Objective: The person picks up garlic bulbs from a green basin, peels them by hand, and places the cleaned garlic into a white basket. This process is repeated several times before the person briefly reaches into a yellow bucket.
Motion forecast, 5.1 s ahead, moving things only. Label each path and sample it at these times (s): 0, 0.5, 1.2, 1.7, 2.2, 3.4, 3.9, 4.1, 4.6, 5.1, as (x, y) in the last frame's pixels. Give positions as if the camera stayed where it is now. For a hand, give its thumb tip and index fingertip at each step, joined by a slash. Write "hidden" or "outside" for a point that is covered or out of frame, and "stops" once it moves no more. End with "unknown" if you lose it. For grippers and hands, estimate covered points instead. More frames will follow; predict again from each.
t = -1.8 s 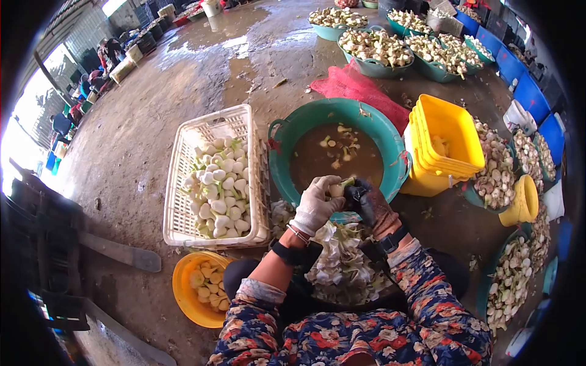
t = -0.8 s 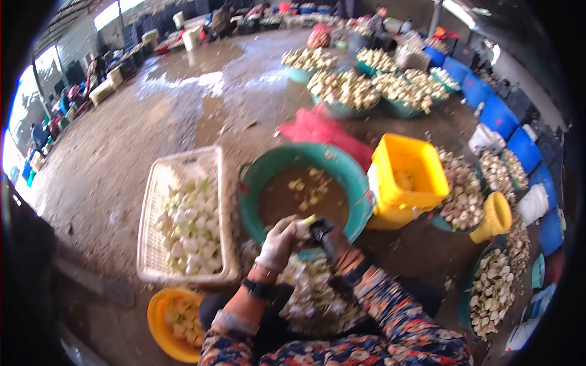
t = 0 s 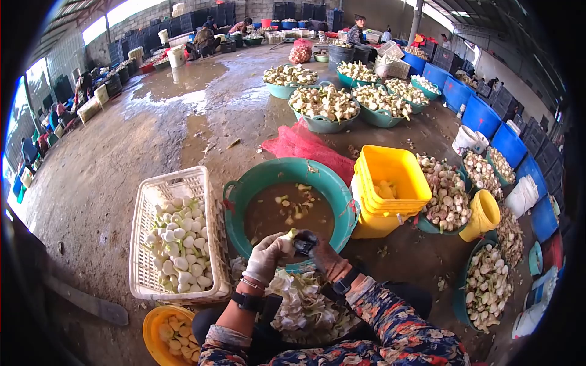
garlic bulb: (287, 242) (288, 243) (298, 250) (268, 283) hidden hidden hidden hidden hidden hidden
garlic bulb: hidden hidden hidden hidden hidden (266, 225) (278, 242) (275, 243) (274, 241) (269, 240)
left hand: (281, 239)/(285, 236) (284, 242)/(283, 235) (294, 254)/(291, 244) (252, 274)/(269, 270) (181, 233)/(167, 223) (271, 233)/(262, 218) (285, 248)/(277, 234) (273, 241)/(275, 235) (270, 237)/(264, 227) (266, 235)/(268, 228)
right hand: (295, 246)/(292, 238) (299, 239)/(294, 236) (306, 251)/(301, 251) (302, 295)/(301, 286) (309, 229)/(310, 231) (275, 214)/(270, 219) (287, 240)/(283, 240) (288, 239)/(284, 236) (280, 242)/(277, 237) (285, 236)/(279, 234)

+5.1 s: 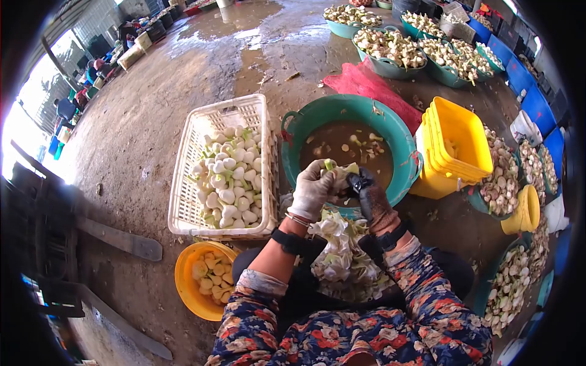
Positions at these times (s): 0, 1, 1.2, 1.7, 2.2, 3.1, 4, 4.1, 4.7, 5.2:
garlic bulb: (335, 177) (338, 175) (276, 142) hidden hidden hidden hidden hidden hidden hidden
garlic bulb: hidden hidden hidden hidden hidden (346, 178) (341, 181) (346, 184) (236, 200) hidden
left hand: (335, 171)/(336, 164) (333, 171)/(340, 161) (257, 139)/(275, 132) (298, 144)/(303, 148) (322, 156)/(320, 153) (350, 190)/(347, 167) (340, 175)/(331, 163) (350, 183)/(344, 173) (228, 197)/(235, 188) (322, 166)/(322, 148)
right hand: (353, 175)/(346, 172) (341, 198)/(340, 194) (332, 202)/(335, 196) (374, 141)/(378, 133) (366, 154)/(368, 153) (357, 169)/(349, 173) (353, 189)/(349, 179) (353, 192)/(349, 182) (358, 205)/(361, 195) (373, 170)/(375, 171)

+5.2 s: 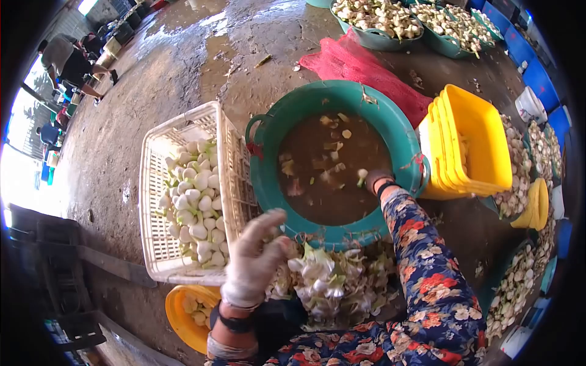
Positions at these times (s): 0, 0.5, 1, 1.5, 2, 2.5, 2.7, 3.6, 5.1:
garlic bulb: hidden hidden hidden hidden (301, 203) (320, 246) (320, 254) (305, 251) (201, 244)
left hand: (282, 241)/(280, 214) (316, 230)/(313, 216) (311, 232)/(308, 217) (318, 239)/(315, 223) (312, 229)/(293, 202) (328, 260)/(323, 232) (331, 267)/(324, 238) (286, 266)/(300, 253) (188, 237)/(196, 228)
right hand: (366, 179)/(370, 178) (360, 182)/(359, 177) (346, 181)/(349, 179) (335, 214)/(337, 209) (309, 202)/(302, 196) (333, 240)/(327, 235) (336, 255)/(331, 244) (341, 244)/(336, 236) (315, 204)/(316, 203)

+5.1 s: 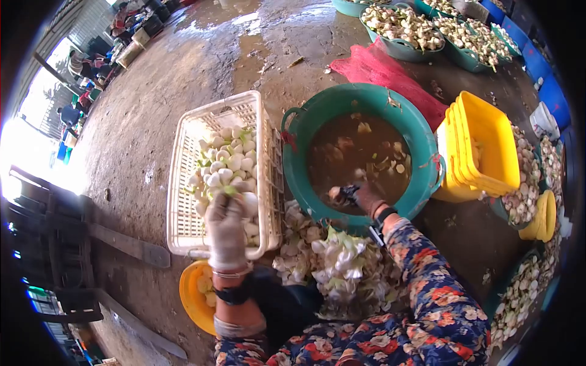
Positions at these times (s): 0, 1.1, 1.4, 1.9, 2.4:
garlic bulb: (336, 194) (365, 281) (378, 281) (362, 265) (336, 270)
left hand: (235, 194)/(242, 187) (369, 289)/(371, 268) (379, 297)/(380, 273) (367, 266)/(366, 251) (310, 262)/(333, 256)
right hand: (342, 191)/(343, 191) (379, 278)/(371, 272) (388, 279)/(379, 269) (372, 272)/(365, 260) (376, 271)/(374, 262)

